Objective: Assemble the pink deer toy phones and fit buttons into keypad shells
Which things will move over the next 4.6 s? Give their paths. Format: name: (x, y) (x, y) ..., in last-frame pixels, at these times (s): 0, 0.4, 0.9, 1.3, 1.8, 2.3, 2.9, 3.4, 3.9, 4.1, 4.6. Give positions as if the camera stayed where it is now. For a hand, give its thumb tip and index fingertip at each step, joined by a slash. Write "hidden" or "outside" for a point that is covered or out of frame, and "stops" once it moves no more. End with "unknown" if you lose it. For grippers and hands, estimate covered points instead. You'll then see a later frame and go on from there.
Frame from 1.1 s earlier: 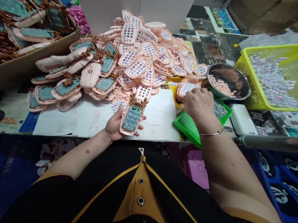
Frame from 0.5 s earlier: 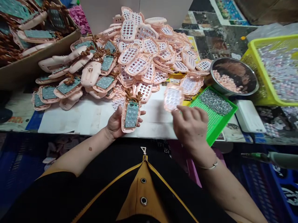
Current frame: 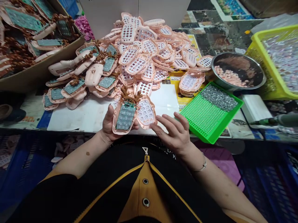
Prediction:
pink deer phone shell with antlers and green circuit board: (125, 116) (130, 119) (130, 119) (131, 119) (135, 110) (141, 110) (141, 116) (143, 117) (153, 111) (153, 111) (147, 110)
pink keypad shell with white buttons: (146, 112) (152, 117) (151, 118) (150, 121) (143, 113) (147, 111) (143, 119) (144, 120) (154, 115) (155, 114) hidden
left hand: (111, 105)/(133, 106) (116, 108)/(139, 108) (115, 108)/(139, 109) (118, 109)/(141, 111) (144, 111)/(138, 102) unknown
right hand: (156, 129)/(148, 132) (164, 115)/(141, 116) (166, 116)/(143, 117) (158, 126)/(143, 120) (142, 120)/(140, 108) (143, 122)/(142, 109) (141, 126)/(137, 121) (144, 125)/(141, 115) (153, 117)/(141, 112) (153, 113)/(137, 110) (149, 114)/(141, 112)

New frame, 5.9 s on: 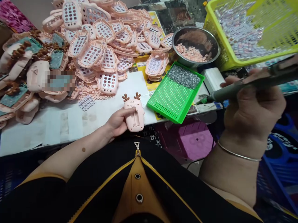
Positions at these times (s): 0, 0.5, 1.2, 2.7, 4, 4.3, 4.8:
grey electric screwdriver: (256, 82) (208, 68) (192, 70) (171, 76) hidden (159, 78) (153, 77)
left hand: (137, 108)/(139, 105) (140, 108)/(140, 104) (140, 107)/(141, 105) (142, 112)/(143, 107) (144, 113)/(143, 110) (144, 111)/(141, 113) (144, 113)/(143, 113)
right hand: (248, 83)/(247, 76) (177, 84)/(186, 71) (165, 85)/(172, 75) (151, 104)/(157, 92) unknown

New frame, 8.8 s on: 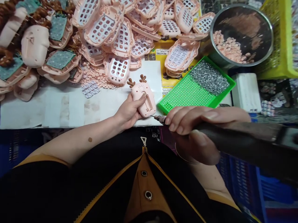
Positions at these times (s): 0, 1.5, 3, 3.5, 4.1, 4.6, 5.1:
pink deer phone shell with antlers and green circuit board: (143, 100) (130, 101) (106, 102) (82, 110) (50, 145) hidden hidden
grey electric screwdriver: (242, 141) hidden (269, 135) stops
left hand: (148, 94)/(143, 88) (134, 98)/(130, 91) (115, 114)/(116, 98) unknown
right hand: (194, 134)/(197, 123) (194, 122)/(204, 102) (106, 118)/(106, 108) (96, 129)/(97, 118) (102, 125)/(104, 120) (102, 129)/(105, 124) (102, 123)/(104, 122)

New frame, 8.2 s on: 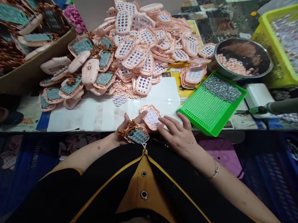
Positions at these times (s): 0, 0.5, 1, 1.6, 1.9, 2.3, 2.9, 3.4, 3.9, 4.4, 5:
pink deer phone shell with antlers and green circuit board: (137, 135) (140, 133) (137, 125) (137, 119) (137, 116) (130, 115) (134, 122) (131, 121) (133, 113) (142, 111) (142, 111)
pink keypad shell with white buttons: (151, 118) (158, 113) (158, 113) (157, 112) (150, 110) (151, 110) (157, 119) (162, 116) (142, 112) (146, 112) (142, 115)
left hand: (128, 113)/(149, 110) (131, 109)/(152, 119) (117, 106)/(142, 107) (128, 101)/(143, 108) (123, 98)/(145, 104) (113, 96)/(140, 101) (121, 99)/(145, 104) (118, 106)/(144, 110) (140, 112)/(138, 105) (141, 102)/(145, 99) (143, 112)/(145, 105)
right hand: (164, 128)/(158, 128) (160, 130)/(162, 119) (138, 137)/(138, 122) (161, 116)/(167, 106) (164, 110)/(162, 106) (170, 108)/(158, 104) (173, 119)/(142, 109) (173, 124)/(149, 112) (135, 126)/(133, 107) (136, 125)/(137, 112) (142, 122)/(139, 113)

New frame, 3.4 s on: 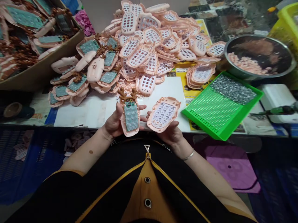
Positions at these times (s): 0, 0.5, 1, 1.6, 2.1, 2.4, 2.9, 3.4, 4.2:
pink deer phone shell with antlers and green circuit board: (131, 118) (133, 109) (142, 109) (140, 109) (141, 113) (144, 113) (142, 116) (151, 113) (160, 109)
pink keypad shell with white buttons: (163, 115) (143, 110) (147, 111) (143, 113) (144, 117) (146, 117) (145, 120) (152, 117) (160, 114)
left hand: (119, 102)/(145, 109) (140, 109)/(140, 103) (142, 99)/(148, 98) (144, 109)/(147, 103) (145, 117)/(148, 104) (150, 118)/(149, 103) (145, 117)/(143, 109) (156, 120)/(152, 111) (149, 117)/(151, 108)
right hand: (175, 123)/(151, 111) (135, 124)/(135, 105) (137, 123)/(139, 111) (143, 120)/(141, 111) (148, 122)/(141, 115) (147, 123)/(144, 106) (152, 116)/(145, 111) (163, 110)/(158, 109) (173, 110)/(180, 103)

